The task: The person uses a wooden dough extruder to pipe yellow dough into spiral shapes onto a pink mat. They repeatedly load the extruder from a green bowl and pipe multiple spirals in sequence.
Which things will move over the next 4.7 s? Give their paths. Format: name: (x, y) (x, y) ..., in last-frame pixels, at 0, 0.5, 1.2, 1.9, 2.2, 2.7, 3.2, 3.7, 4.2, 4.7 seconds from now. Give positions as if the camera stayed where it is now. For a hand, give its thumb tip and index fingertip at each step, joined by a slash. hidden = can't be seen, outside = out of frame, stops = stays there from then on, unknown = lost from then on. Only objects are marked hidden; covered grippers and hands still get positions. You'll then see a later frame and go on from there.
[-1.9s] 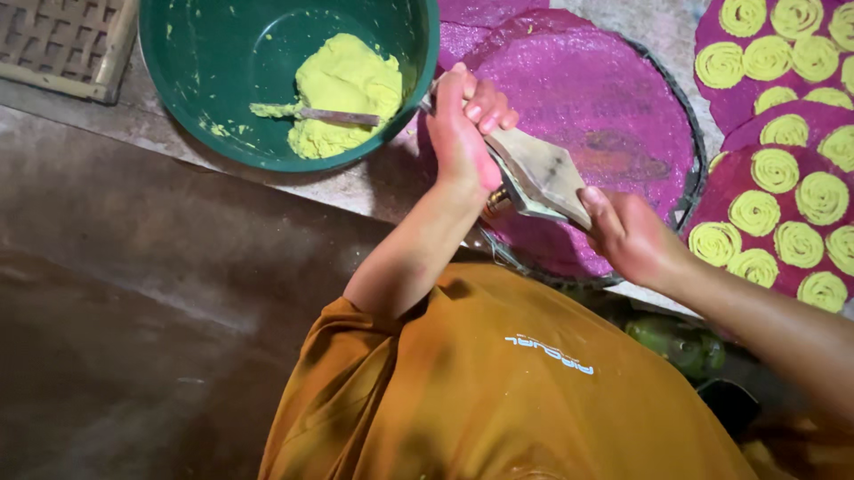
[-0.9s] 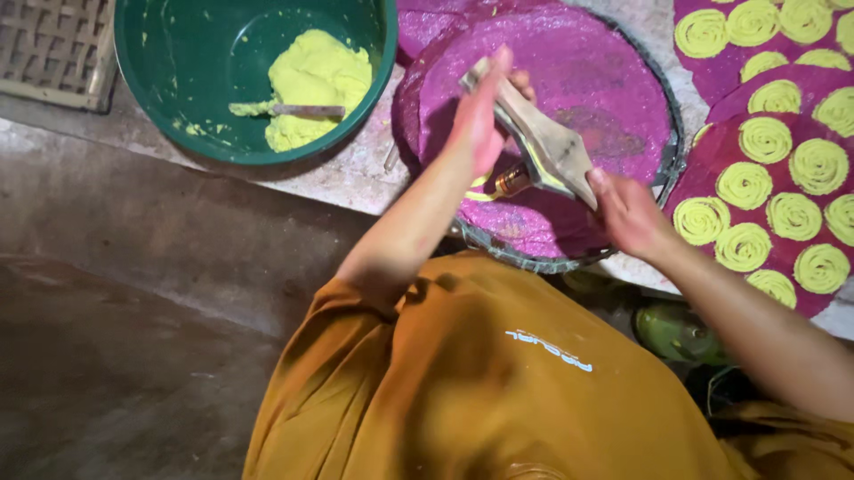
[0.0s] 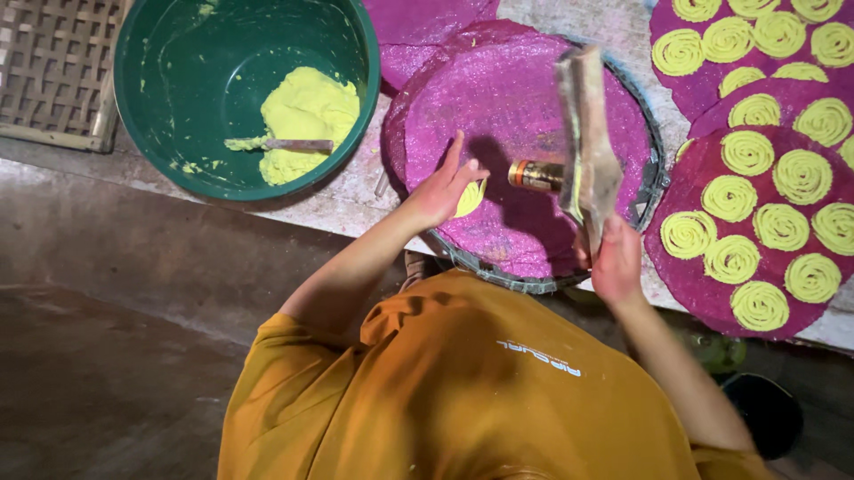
wooden dough extruder: (587, 167) (673, 193) (613, 160) (180, 334) (20, 160) (135, 259) (108, 118) (169, 112) (145, 100) (170, 96)
yellow dough spiral: (466, 196) (466, 196) (466, 196) (466, 196) (466, 196) (466, 196) (466, 196) (466, 196) (401, 167) (169, 89)
left hand: (473, 162)/(454, 128) (459, 200)/(471, 185) (412, 190)/(410, 131) (182, 284)/(219, 267) (152, 263)/(188, 253) (165, 242)/(195, 241) (47, 150)/(126, 125) (192, 156)/(210, 157) (178, 119)/(164, 88) (176, 112)/(147, 69)
right hand: (617, 218)/(584, 231) (673, 253)/(622, 250) (608, 235)/(587, 218) (67, 152)/(68, 98) (67, 188)/(108, 99) (29, 265)/(106, 219) (219, 149)/(229, 130) (403, 163)/(420, 102) (397, 171)/(409, 154) (201, 110)/(146, 99)

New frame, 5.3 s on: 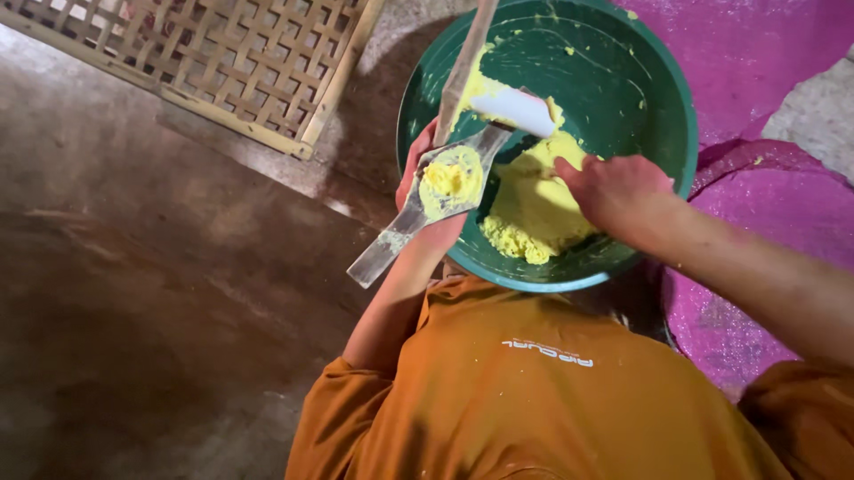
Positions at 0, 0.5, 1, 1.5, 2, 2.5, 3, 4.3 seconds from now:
wooden dough extruder: (456, 153) (470, 152) (439, 147) (442, 135) (529, 174) (537, 150) (526, 177) (519, 146)
wooden spatula stick: (557, 238) (563, 250) (534, 224) (530, 216) (634, 211) (625, 213) (599, 226) (581, 187)
left hand: (431, 155)/(438, 118) (436, 157)/(443, 119) (467, 161)/(427, 123) (474, 154)/(439, 113) (523, 211)/(524, 128) (527, 195)/(532, 158) (518, 173)/(534, 131) (519, 173)/(515, 92)
right hand: (584, 196)/(553, 173) (598, 273)/(563, 237) (574, 257)/(532, 220) (578, 250)/(532, 211) (678, 226)/(660, 210) (688, 258)/(651, 230) (707, 227)/(676, 204) (697, 220)/(676, 193)

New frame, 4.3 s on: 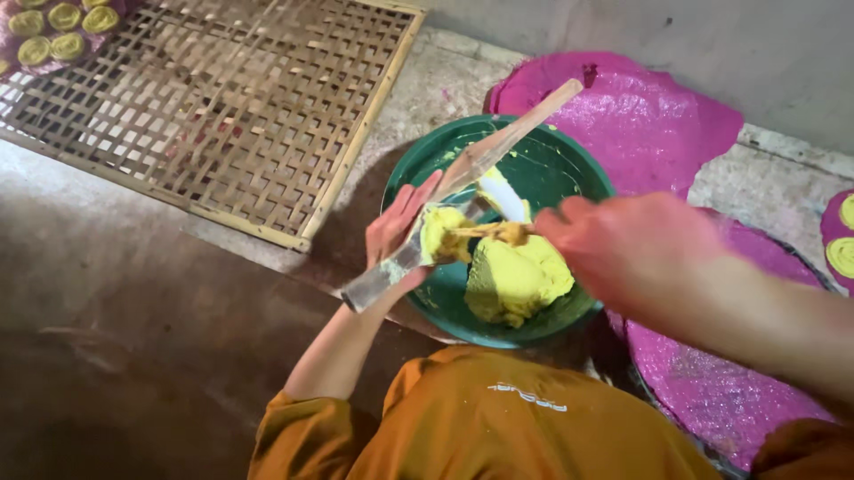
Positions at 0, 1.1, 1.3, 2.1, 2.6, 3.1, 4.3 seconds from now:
wooden dough extruder: (451, 211) (431, 147) (415, 136) (680, 369) (753, 408) (789, 380) (743, 332)
wooden spatula stick: (496, 232) (478, 194) (474, 221) (478, 271) stops
left hand: (455, 233)/(442, 171) (445, 170)/(388, 115) (419, 152)/(381, 114) (661, 385)/(666, 357) (741, 441)/(752, 417) (702, 301)/(758, 253) (645, 241)/(674, 238)
right hand: (579, 245)/(561, 228) (500, 217)/(492, 186) (503, 243)/(494, 218) (782, 432)/(802, 419) (844, 475)/outside outside/(764, 428) (806, 373)/(769, 405)

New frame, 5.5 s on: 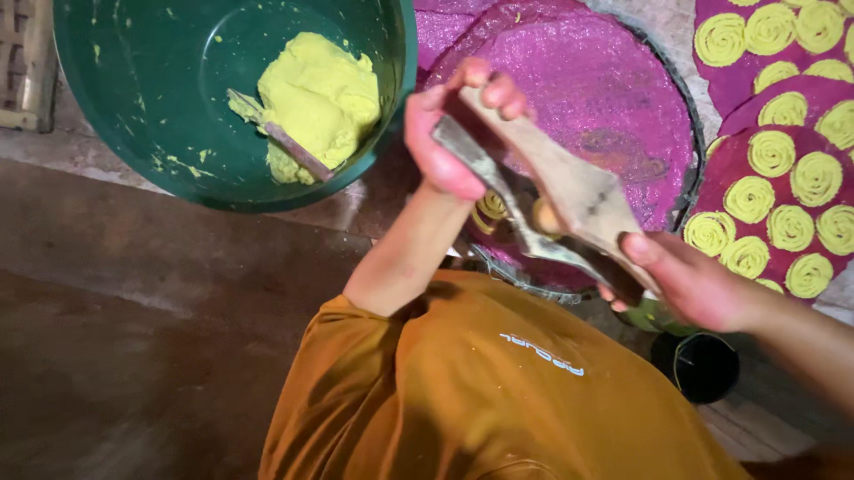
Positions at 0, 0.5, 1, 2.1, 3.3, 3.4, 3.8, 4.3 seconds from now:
wooden dough extruder: (560, 203) (637, 194) (692, 183) (579, 121) (709, 230) (710, 233) (714, 239) (694, 227)
round tray lined with pink mat: (560, 144) (560, 144) (560, 144) (560, 144) (560, 144) (560, 144) (560, 144) (573, 167)
yellow dough spiral: (490, 208) (490, 208) (490, 208) (490, 208) (490, 208) (490, 208) (490, 208) (523, 242)
left hand: (439, 88)/(475, 86) (515, 53)/(559, 61) (584, 37)/(631, 45) (483, 137)/(487, 96) (511, 253)/(516, 221) (514, 255)/(516, 221) (498, 214)/(492, 185) (444, 213)/(447, 181)
right hand: (633, 236)/(606, 286) (712, 237)/(673, 274) (775, 233)/(721, 269) (653, 173)/(597, 192) (730, 309)/(658, 264) (733, 312)/(664, 276) (737, 315)/(661, 264) (713, 305)/(644, 261)

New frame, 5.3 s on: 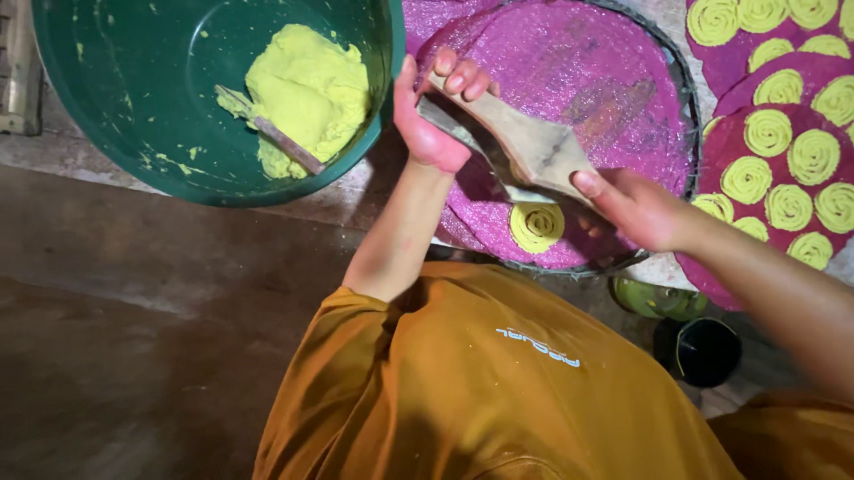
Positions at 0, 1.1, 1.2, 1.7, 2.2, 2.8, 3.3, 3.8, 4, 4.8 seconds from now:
wooden dough extruder: (534, 153) (568, 153) (573, 136) (566, 162) (513, 145) (609, 150) (590, 101) (571, 75) (596, 70) (700, 185)
left hand: (406, 54)/(438, 74) (428, 46)/(469, 66) (431, 24)/(474, 44) (435, 49)/(473, 68) (376, 23)/(417, 44) (492, 20)/(522, 43) outside (497, 105)/(499, 75) (473, 122)/(474, 99) (474, 214)/(481, 186)
right hand: (583, 175)/(579, 207) (628, 178)/(632, 219) (631, 165)/(630, 205) (630, 187)/(625, 233) (577, 174)/(575, 212) (668, 178)/(661, 216) (635, 140)/(631, 172) (616, 115)/(602, 142) (644, 121)/(609, 143) (725, 249)/(657, 219)

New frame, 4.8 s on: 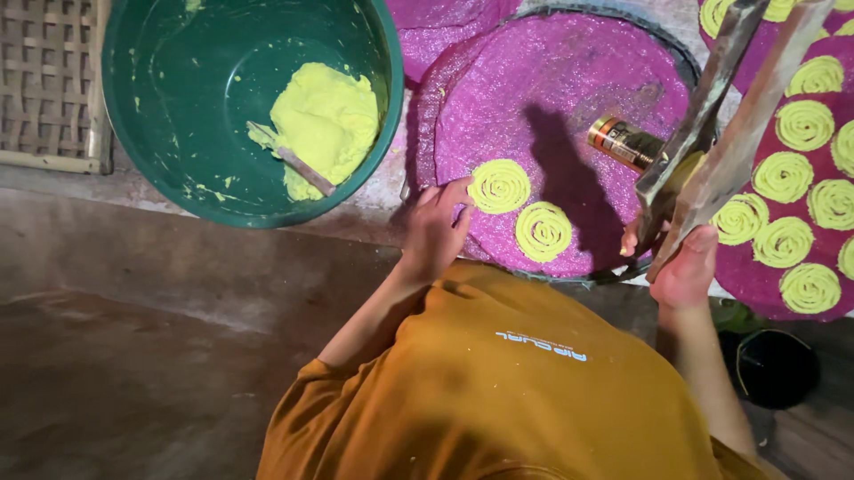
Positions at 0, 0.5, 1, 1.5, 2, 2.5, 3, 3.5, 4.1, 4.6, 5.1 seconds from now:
wooden dough extruder: (694, 173) (703, 176) (704, 154) (560, 116) (365, 360) (210, 282) (150, 115) (149, 132) (79, 111) (201, 126) (139, 107)
wooden spatula stick: (291, 159) (291, 159) (291, 159) (291, 159) (291, 159) (291, 159) (291, 159) (281, 147) (266, 130) (214, 118) (186, 118)
round tray lined with pink mat: (563, 144) (563, 144) (563, 156) (558, 151) (575, 118) stops
yellow dough spiral: (543, 231) (543, 231) (542, 241) (597, 226) (605, 208) (612, 193) stops
yellow dough spiral: (499, 187) (499, 187) (497, 196) (532, 222) (548, 207) (561, 195) stops
left hand: (466, 210)/(470, 182) (457, 230)/(473, 212) (451, 145)/(442, 125) (462, 222)/(409, 164) (345, 329)/(380, 327) (151, 257)/(195, 234) (189, 168)/(184, 150) (117, 143)/(122, 109) (115, 122)/(49, 91) (225, 150)/(210, 93) (186, 136)/(106, 64)
right hand: (718, 238)/(655, 212) (725, 244)/(658, 213) (727, 222)/(651, 205) (607, 195)/(580, 172) (419, 364)/(411, 291) (289, 322)/(338, 287) (201, 54)/(165, 3) (279, 113)/(277, 108) (260, 138)/(275, 133) (189, 149)/(177, 134) (155, 133)/(144, 121)

